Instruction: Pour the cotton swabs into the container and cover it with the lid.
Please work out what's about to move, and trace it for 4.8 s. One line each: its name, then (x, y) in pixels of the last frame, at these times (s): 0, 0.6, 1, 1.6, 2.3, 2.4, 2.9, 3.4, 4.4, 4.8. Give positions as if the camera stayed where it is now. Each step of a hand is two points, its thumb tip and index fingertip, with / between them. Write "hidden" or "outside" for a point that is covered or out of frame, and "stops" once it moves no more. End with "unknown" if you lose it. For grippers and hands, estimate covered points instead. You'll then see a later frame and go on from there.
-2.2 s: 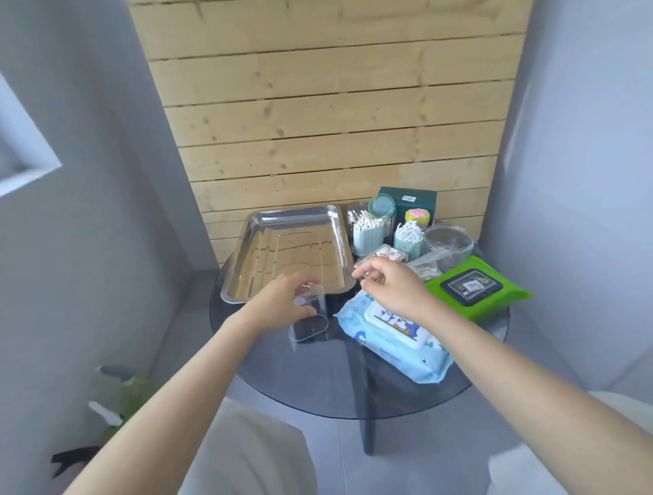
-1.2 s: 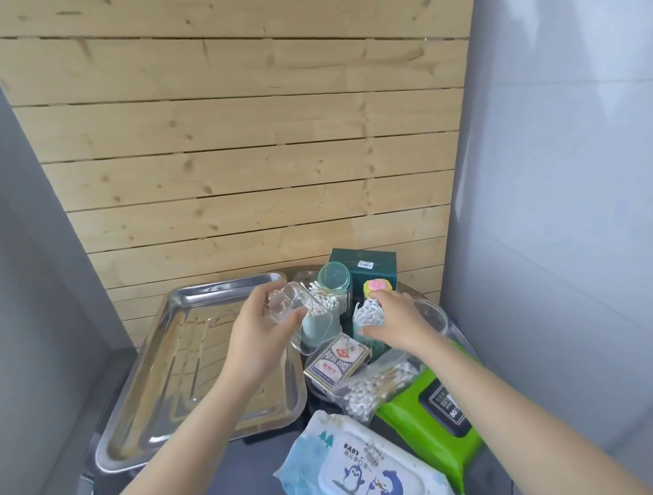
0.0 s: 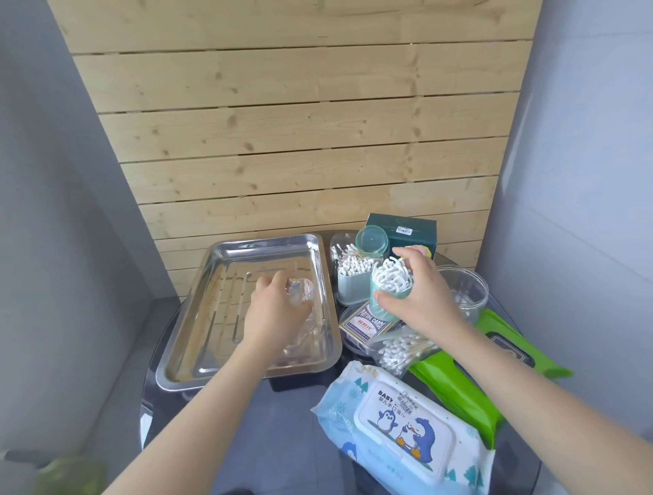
green cup of white picks: (391, 287) (399, 275) (402, 275) (402, 273) (375, 285) (373, 284) (378, 296) (378, 301) (382, 290) (386, 294)
translucent green lid: (371, 242) (371, 242) (376, 242) (352, 261) (346, 267) (343, 266) (359, 284) (356, 278) (357, 280) (363, 280)
left hand: (309, 298)/(294, 272) (352, 248)/(347, 236) (377, 226)/(372, 221) (354, 250)/(358, 254) (356, 255)/(351, 246) (354, 251)/(351, 248) (382, 295)/(366, 255) (362, 280)/(363, 251) (370, 284)/(368, 254) (382, 289)/(375, 253)
right hand: (375, 291)/(391, 247) (382, 274)/(409, 242) (382, 272)/(408, 243) (390, 271)/(396, 237) (348, 314)/(365, 272) (346, 315)/(365, 269) (349, 319)/(360, 282) (367, 287)/(367, 274) (377, 266)/(375, 266) (376, 263)/(367, 269)

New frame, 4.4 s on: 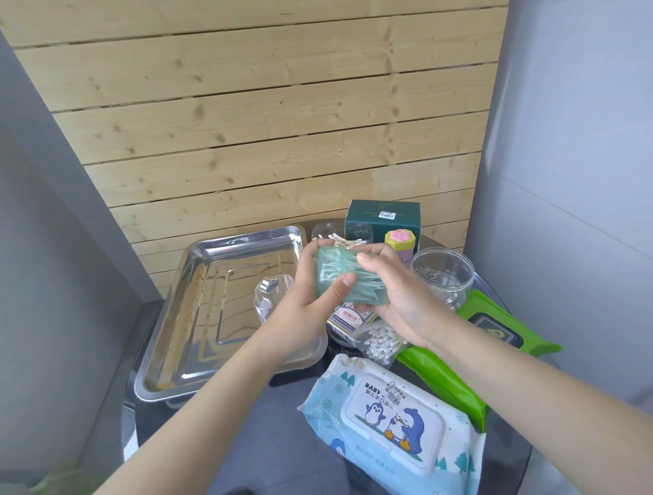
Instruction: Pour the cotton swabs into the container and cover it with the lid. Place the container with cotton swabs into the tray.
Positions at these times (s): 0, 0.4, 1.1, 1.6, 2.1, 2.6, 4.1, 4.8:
tall clear plastic cover: (274, 303) (274, 303) (274, 303) (274, 303) (274, 303) (274, 303) (372, 227) (343, 246)
green cup of white picks: (362, 280) (367, 284) (355, 289) (266, 238) (216, 257) stops
translucent green lid: (335, 272) (342, 271) (338, 276) (250, 216) (211, 243) stops
pale blue cotton swab holder: hidden hidden hidden hidden hidden hidden (310, 260) (307, 278)
left hand: (349, 274)/(345, 243) (360, 279)/(351, 242) (340, 258)/(347, 242) (264, 227)/(236, 204) (220, 253)/(194, 233) (249, 274)/(250, 263) (309, 265)/(290, 250) (309, 288)/(303, 249)
right hand: (356, 255)/(354, 255) (354, 252)/(347, 258) (353, 246)/(337, 261) (275, 206)/(271, 213) (240, 256)/(240, 262) (260, 267)/(262, 271) (381, 203)/(393, 207) (355, 225)/(359, 224)

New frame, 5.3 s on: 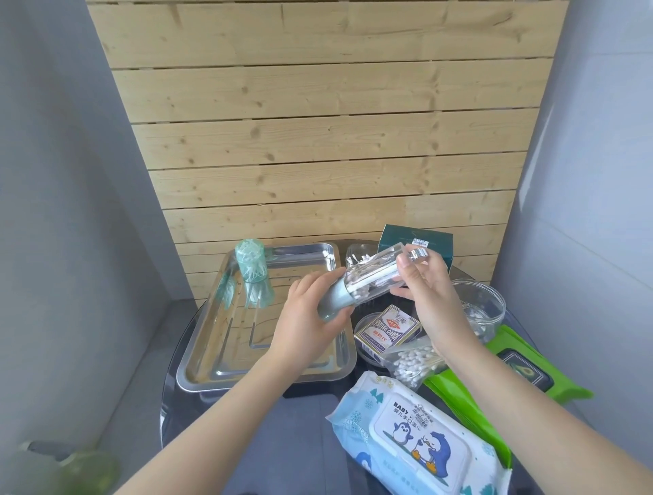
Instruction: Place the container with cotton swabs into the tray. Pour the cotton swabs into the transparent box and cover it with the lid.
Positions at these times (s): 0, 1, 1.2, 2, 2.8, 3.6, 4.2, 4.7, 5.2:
tall clear plastic cover: (384, 270) (334, 278) (299, 290) (277, 256) (271, 255) (238, 293) (235, 303) stops
pale blue cotton swab holder: (340, 296) (324, 297) (293, 310) (280, 274) (273, 273) (242, 277) (241, 283) stops
left hand: (347, 307)/(344, 267) (332, 310)/(318, 285) (302, 312)/(285, 297) (270, 283)/(264, 265) (244, 246)/(252, 236) (238, 278)/(233, 267) (284, 268)/(281, 261) (361, 261)/(340, 241) (373, 259)/(346, 231)
right hand: (398, 256)/(396, 247) (337, 282)/(350, 263) (317, 293)/(321, 283) (277, 241)/(284, 247) (276, 250)/(280, 248) (261, 305)/(244, 273) (317, 283)/(306, 267) (383, 269)/(394, 251) (390, 260)/(398, 230)

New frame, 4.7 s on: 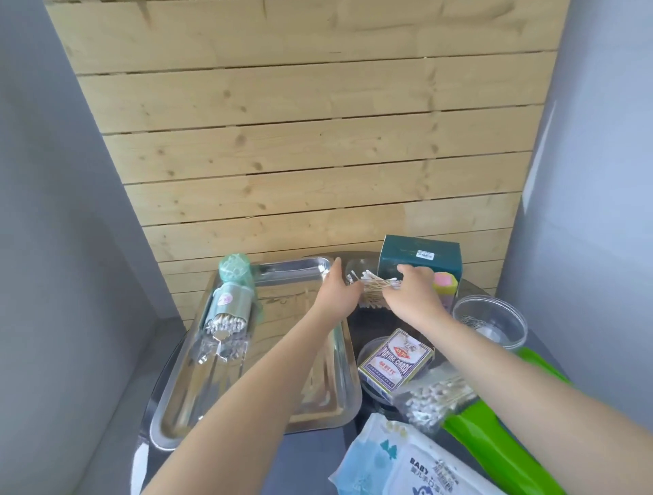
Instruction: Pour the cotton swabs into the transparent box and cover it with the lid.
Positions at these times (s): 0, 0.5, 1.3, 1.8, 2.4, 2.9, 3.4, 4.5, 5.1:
transparent ribbed box of cotton swabs: (373, 285) (373, 272) (321, 305) (315, 303) (307, 310) (295, 305) (307, 311) (323, 340) (316, 339)
playing card box: (396, 361) (396, 361) (390, 357) (379, 312) (382, 317) stops
round clear lid: (386, 365) (386, 365) (386, 365) (386, 365) (386, 365) (375, 307) stops
rectangular clear lid: hidden hidden hidden hidden hidden (395, 366) (394, 366) (406, 323) (395, 316)
left hand: (362, 279)/(337, 256) (376, 279)/(343, 246) (330, 311)/(288, 284) (322, 310)/(283, 283) (313, 314)/(271, 289) (303, 309)/(260, 285) (313, 316)/(271, 290) (324, 346)/(288, 304) (313, 343)/(279, 304)
right hand: (387, 288)/(398, 266) (396, 280)/(402, 245) (375, 367)/(380, 319) (363, 310)/(393, 292) (403, 331)/(409, 344) (402, 303)/(404, 308) (395, 338)/(402, 340) (422, 277)/(414, 290) (422, 283)/(393, 282)

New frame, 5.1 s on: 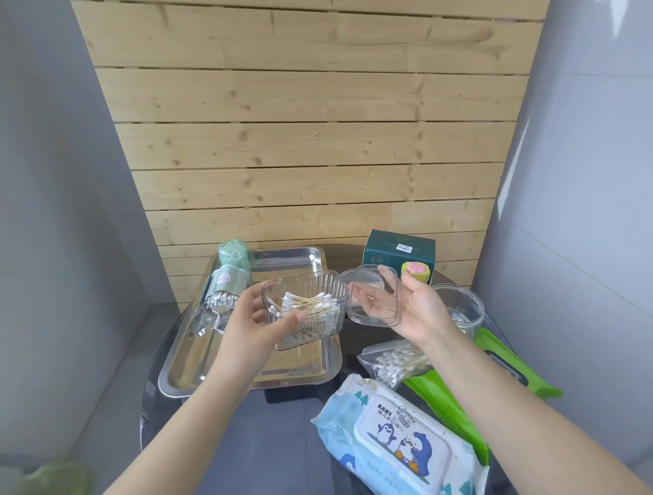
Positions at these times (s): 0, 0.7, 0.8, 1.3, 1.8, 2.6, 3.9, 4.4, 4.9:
transparent ribbed box of cotton swabs: (305, 309) (329, 328) (332, 330) (324, 343) (324, 344) (312, 320) (286, 278) (277, 258) (276, 251)
rectangular clear lid: (373, 296) (379, 287) (359, 292) (327, 319) (328, 319) (313, 297) (286, 260) (278, 243) (276, 243)
left hand: (303, 310)/(275, 279) (326, 332)/(304, 285) (329, 332)/(309, 286) (330, 336)/(315, 291) (330, 334)/(315, 292) (281, 285)/(303, 291) (266, 256)/(256, 265) (268, 247)/(249, 252) (300, 247)/(302, 250)
right hand: (397, 268)/(373, 266) (360, 261)/(347, 233) (334, 288)/(325, 254) (312, 320)/(293, 280) (313, 303)/(293, 284) (335, 285)/(328, 300) (308, 242)/(321, 266) (297, 244)/(304, 253) (329, 252)/(327, 247)

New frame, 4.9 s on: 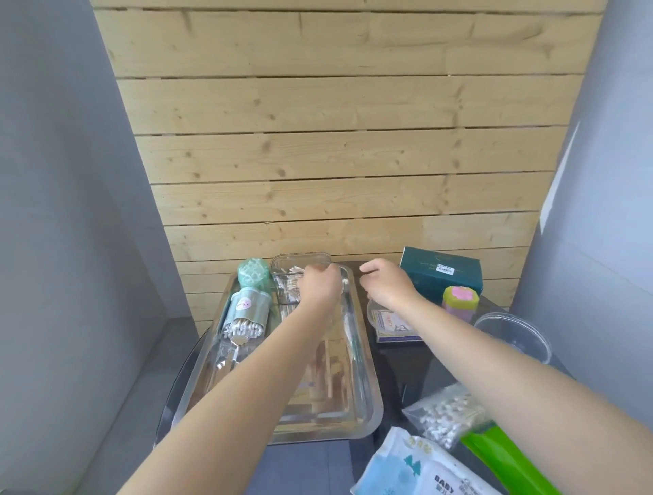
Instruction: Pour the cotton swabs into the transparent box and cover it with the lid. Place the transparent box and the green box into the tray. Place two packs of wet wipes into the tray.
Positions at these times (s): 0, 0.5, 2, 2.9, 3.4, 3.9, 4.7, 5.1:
dark green box: (442, 276) (434, 273) (305, 304) stops
blue baby wipes pack: (418, 470) (418, 470) (418, 470) (434, 482) (432, 477) (322, 376) (333, 348) (333, 351)
left hand: (329, 270)/(331, 272) (416, 261)/(417, 271) (297, 305)/(272, 288) (422, 458)/(391, 456) (414, 464)/(395, 473) (267, 374)/(259, 380) (285, 346)/(277, 339) (329, 374)/(304, 334)
right hand: (362, 276)/(359, 268) (442, 265)/(460, 267) (329, 304)/(324, 278) (437, 494)/(440, 454) outside/(429, 469) (335, 407)/(339, 408) (329, 362)/(345, 368) (338, 375)/(363, 394)

